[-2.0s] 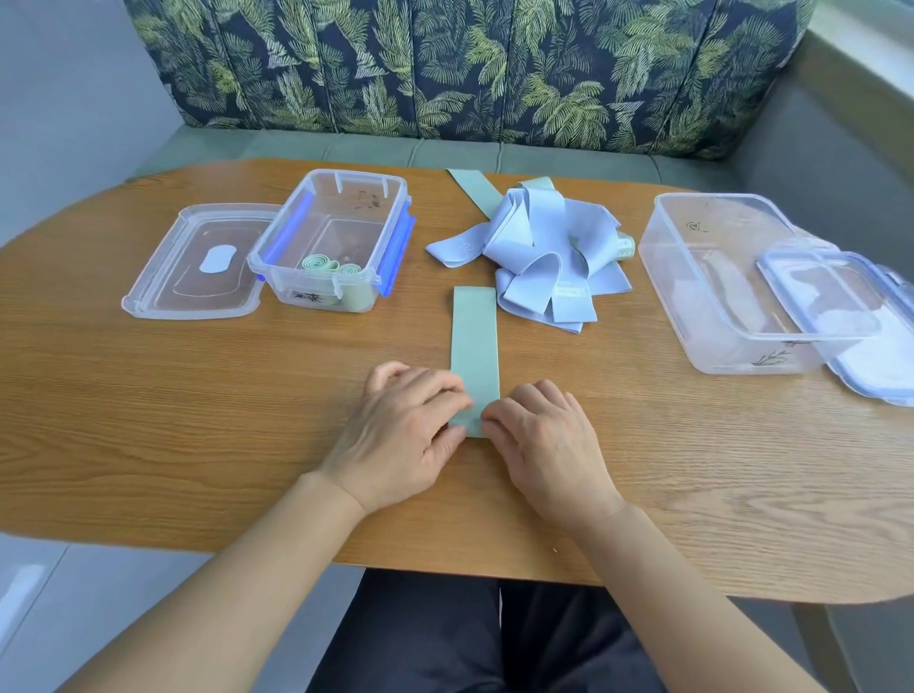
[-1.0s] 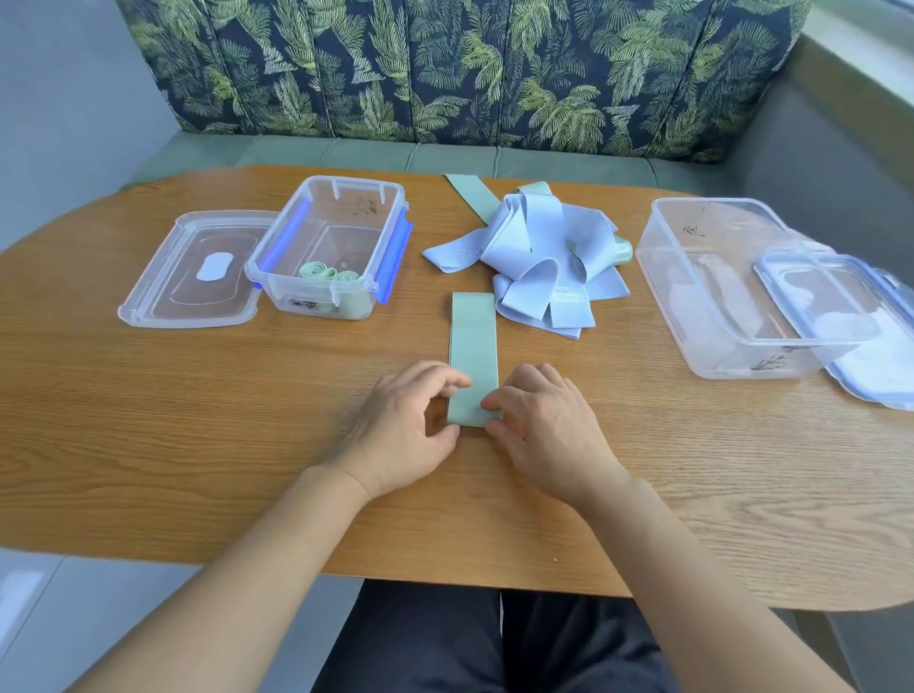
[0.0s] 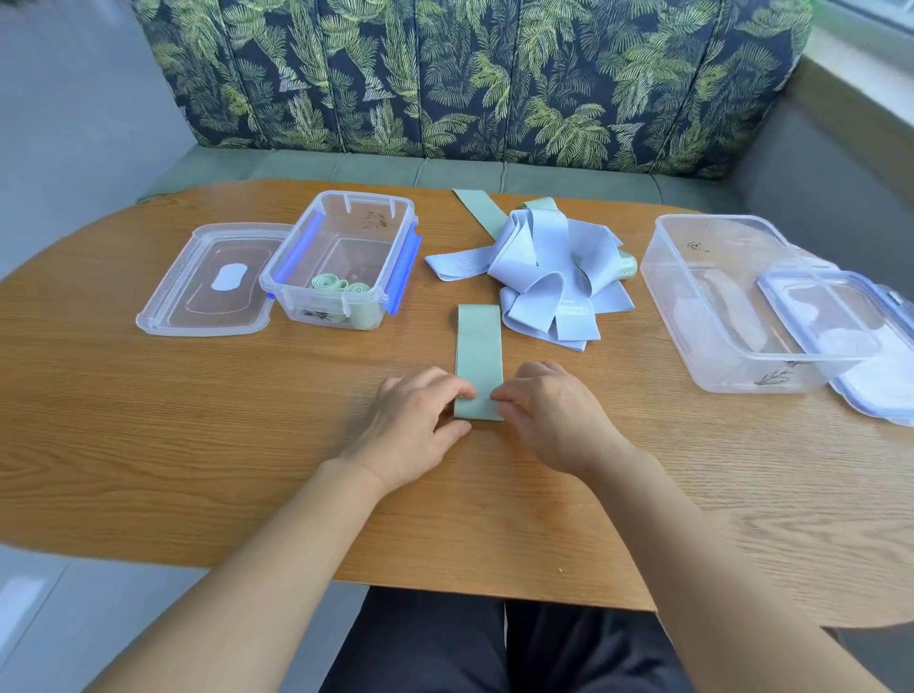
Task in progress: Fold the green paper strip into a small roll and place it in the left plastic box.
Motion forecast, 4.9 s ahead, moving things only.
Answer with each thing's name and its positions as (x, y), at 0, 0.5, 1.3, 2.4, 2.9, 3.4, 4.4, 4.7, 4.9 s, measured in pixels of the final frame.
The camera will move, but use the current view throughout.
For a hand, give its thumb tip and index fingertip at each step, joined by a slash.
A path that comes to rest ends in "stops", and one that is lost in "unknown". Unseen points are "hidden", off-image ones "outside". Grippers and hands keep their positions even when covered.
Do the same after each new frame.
green paper strip: (478, 363) (478, 359) (481, 404) stops
left hand: (471, 418)/(476, 387) (468, 400)/(472, 385) (479, 454)/(490, 420) (467, 451)/(479, 432) (466, 439)/(478, 422) (476, 431)/(482, 419) (475, 419)/(470, 412) (471, 436)/(474, 413) (474, 428)/(471, 413)
right hand: (497, 395)/(486, 391) (503, 404)/(494, 384) (502, 444)/(492, 425) (504, 438)/(486, 424) (503, 445)/(494, 416) (506, 434)/(500, 419) (500, 432)/(505, 411) (505, 421)/(504, 400) (504, 428)/(505, 408)

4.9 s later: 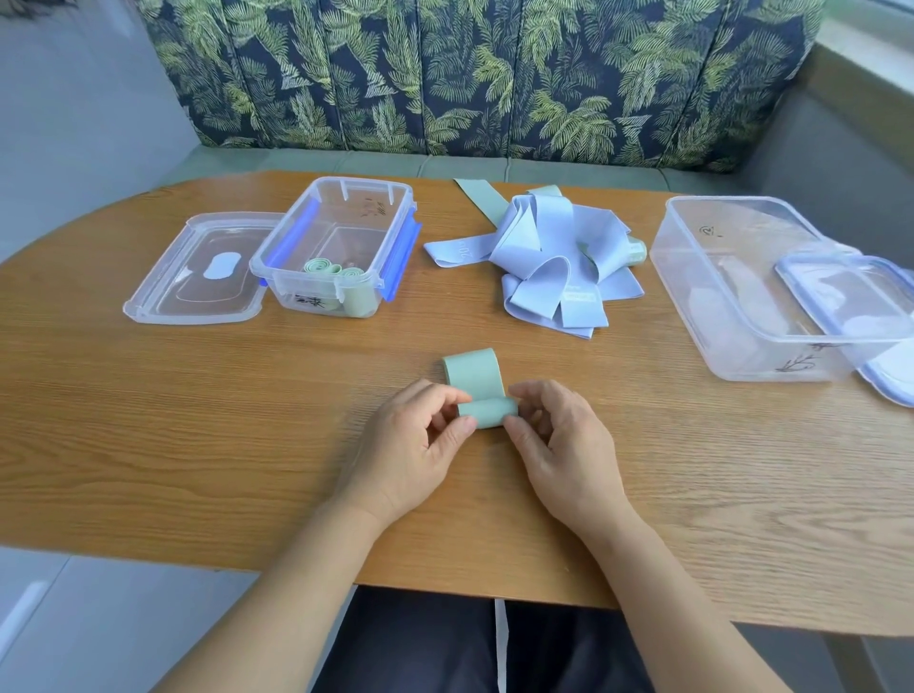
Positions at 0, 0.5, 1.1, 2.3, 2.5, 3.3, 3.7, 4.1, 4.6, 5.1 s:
left hand: (473, 416)/(470, 401) (472, 421)/(472, 384) (470, 418)/(467, 408) (459, 392)/(467, 387) (462, 395)/(470, 380) (473, 408)/(470, 377) (475, 398)/(479, 372) (476, 412)/(482, 374) (469, 392)/(478, 375) (484, 405)/(493, 371)
right hand: (506, 417)/(507, 395) (504, 405)/(504, 384) (502, 409)/(516, 423) (508, 400)/(521, 424) (509, 394)/(522, 414) (511, 390)/(519, 414) (515, 391)/(521, 377) (515, 395)/(513, 379) (518, 390)/(516, 391) (519, 380)/(521, 387)

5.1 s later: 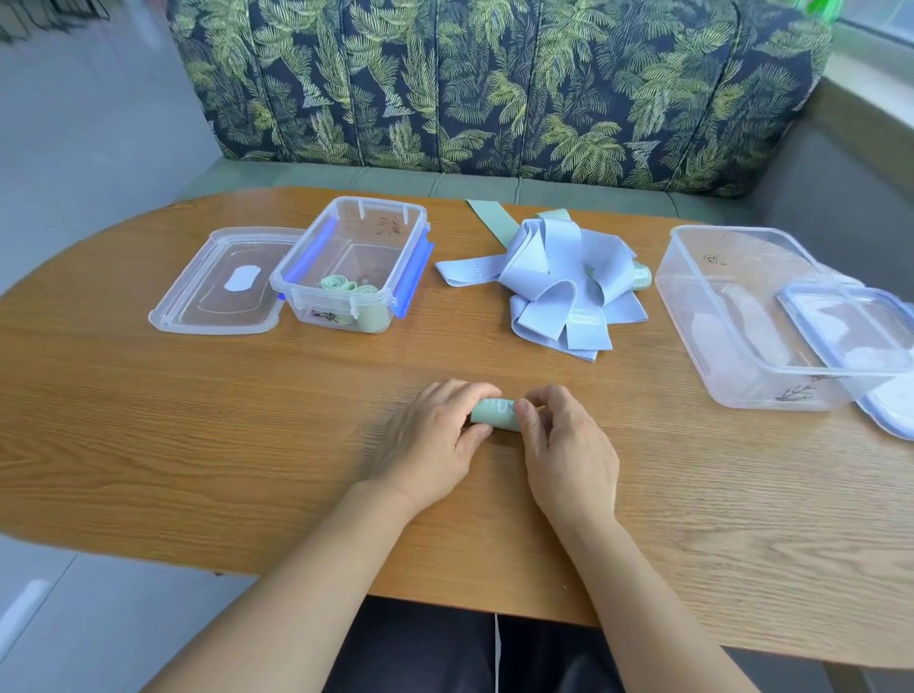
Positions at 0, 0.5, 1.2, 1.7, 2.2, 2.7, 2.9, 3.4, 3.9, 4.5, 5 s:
green paper strip: (496, 413) (492, 384) (446, 350) (448, 357) (410, 348) (335, 224) (313, 254) (304, 280) stops
left hand: (489, 422)/(499, 389) (489, 399)/(500, 381) (451, 373)/(461, 358) (460, 376)/(471, 335) (430, 363)/(433, 330) (278, 303)/(266, 283) (273, 299)/(266, 292) (288, 279)/(269, 280) (291, 285)/(280, 283) stops
right hand: (524, 399)/(526, 405) (508, 399)/(502, 354) (466, 364)/(454, 305) (470, 363)/(455, 333) (430, 354)/(418, 330) (349, 214)/(346, 210) (316, 246)/(306, 235) (312, 284)/(294, 274) (303, 293)/(289, 282) (302, 284)/(298, 284) (299, 284)/(291, 278)

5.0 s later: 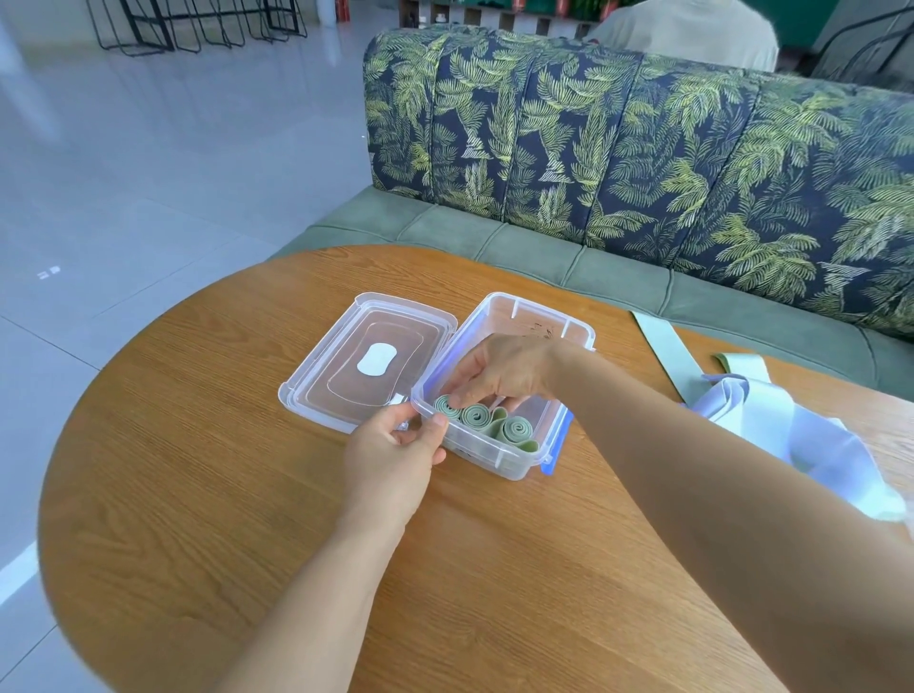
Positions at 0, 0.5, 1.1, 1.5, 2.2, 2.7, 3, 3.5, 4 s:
green paper strip: (744, 369) (744, 369) (744, 369) (744, 369) (744, 369) (744, 369) (744, 369) (760, 373) (885, 474)
left hand: (440, 409)/(425, 397) (441, 409)/(424, 398) (431, 402)/(413, 395) (430, 398)/(414, 386) (657, 671)/(620, 523) (656, 675)/(626, 522) (656, 676)/(636, 509) (660, 676)/(640, 511) (662, 678)/(640, 514)
right hand: (445, 406)/(438, 398) (446, 402)/(444, 397) (441, 389)/(446, 398) (508, 332)/(507, 340) outside/(907, 553) (785, 470)/(768, 477) (830, 476)/(864, 446) (876, 506)/(881, 447) outside

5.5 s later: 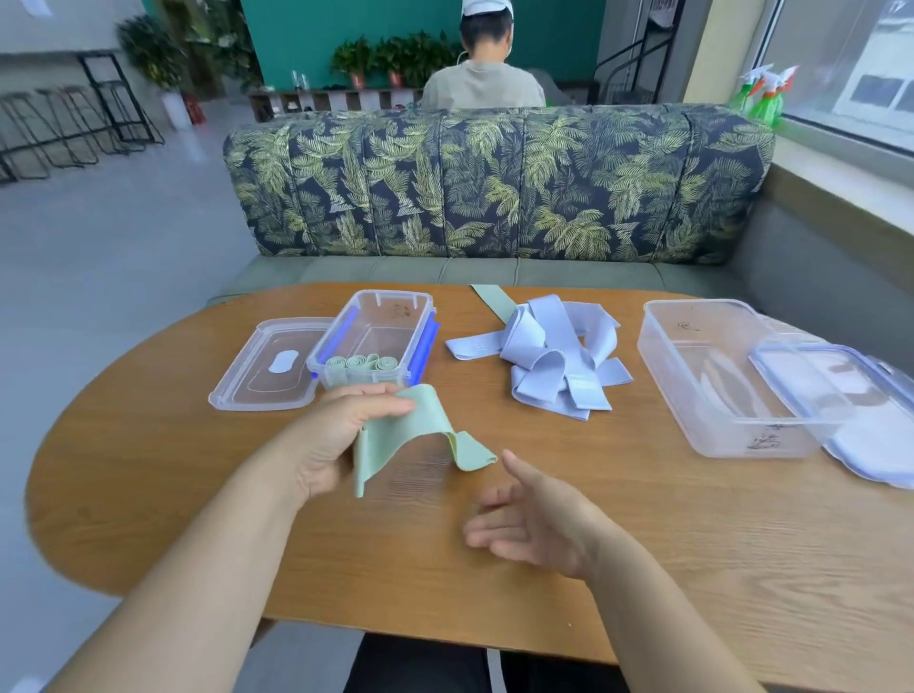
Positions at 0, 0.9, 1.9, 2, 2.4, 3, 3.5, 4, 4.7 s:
green paper strip: (421, 414) (473, 428) (472, 418) (475, 435) (478, 449) (482, 442) (487, 451) (492, 450) (499, 460)
left hand: (420, 410)/(423, 394) (463, 303)/(467, 331) (445, 274)/(445, 290) (453, 308)/(455, 315) (460, 323)/(465, 325) (459, 418)/(459, 415) (477, 461)/(470, 451) (475, 439)/(473, 446) (475, 442)/(465, 434)
right hand: (499, 453)/(476, 509) (485, 352)/(465, 342) (513, 478)/(500, 471) (519, 480)/(509, 462) (509, 476)/(503, 454) (505, 454)/(519, 446) (500, 464)/(513, 475) (510, 455)/(493, 458) (510, 512)/(514, 484)

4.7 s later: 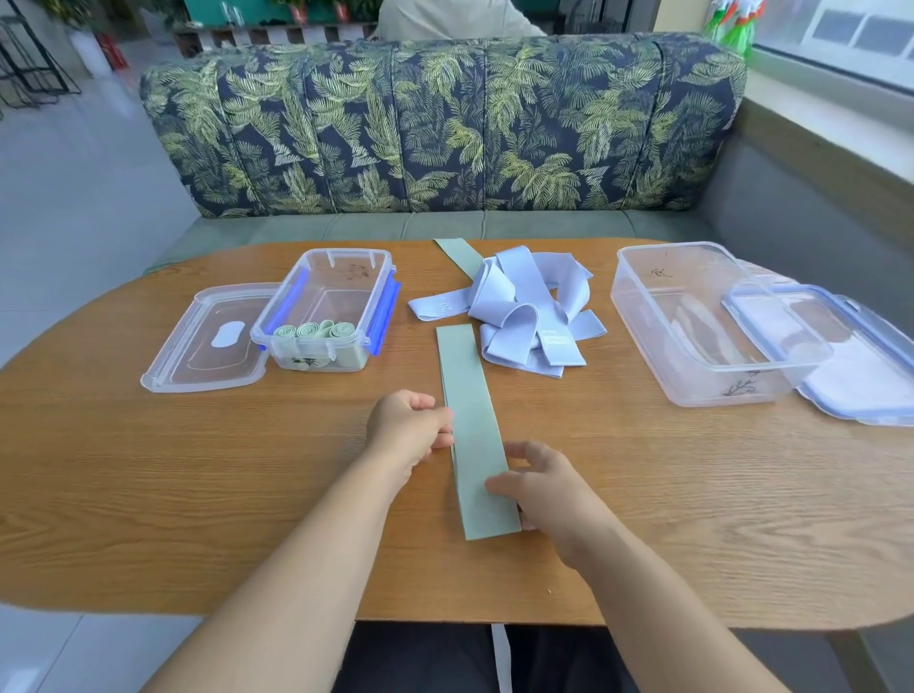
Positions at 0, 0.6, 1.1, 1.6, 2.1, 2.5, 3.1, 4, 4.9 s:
left hand: (446, 409)/(435, 401) (451, 424)/(448, 409) (472, 448)/(484, 428) (475, 452)/(482, 430) (463, 444)/(477, 430) (482, 467)/(480, 439) (474, 530)/(478, 513) (487, 534)/(481, 538) (489, 541)/(483, 545)
right hand: (486, 482)/(489, 452) (488, 492)/(477, 480) (486, 489)/(478, 479) (549, 485)/(534, 460) (493, 536)/(496, 548) (498, 535)/(505, 557) (491, 521)/(486, 528) (503, 536)/(502, 536) (504, 530)/(504, 524)

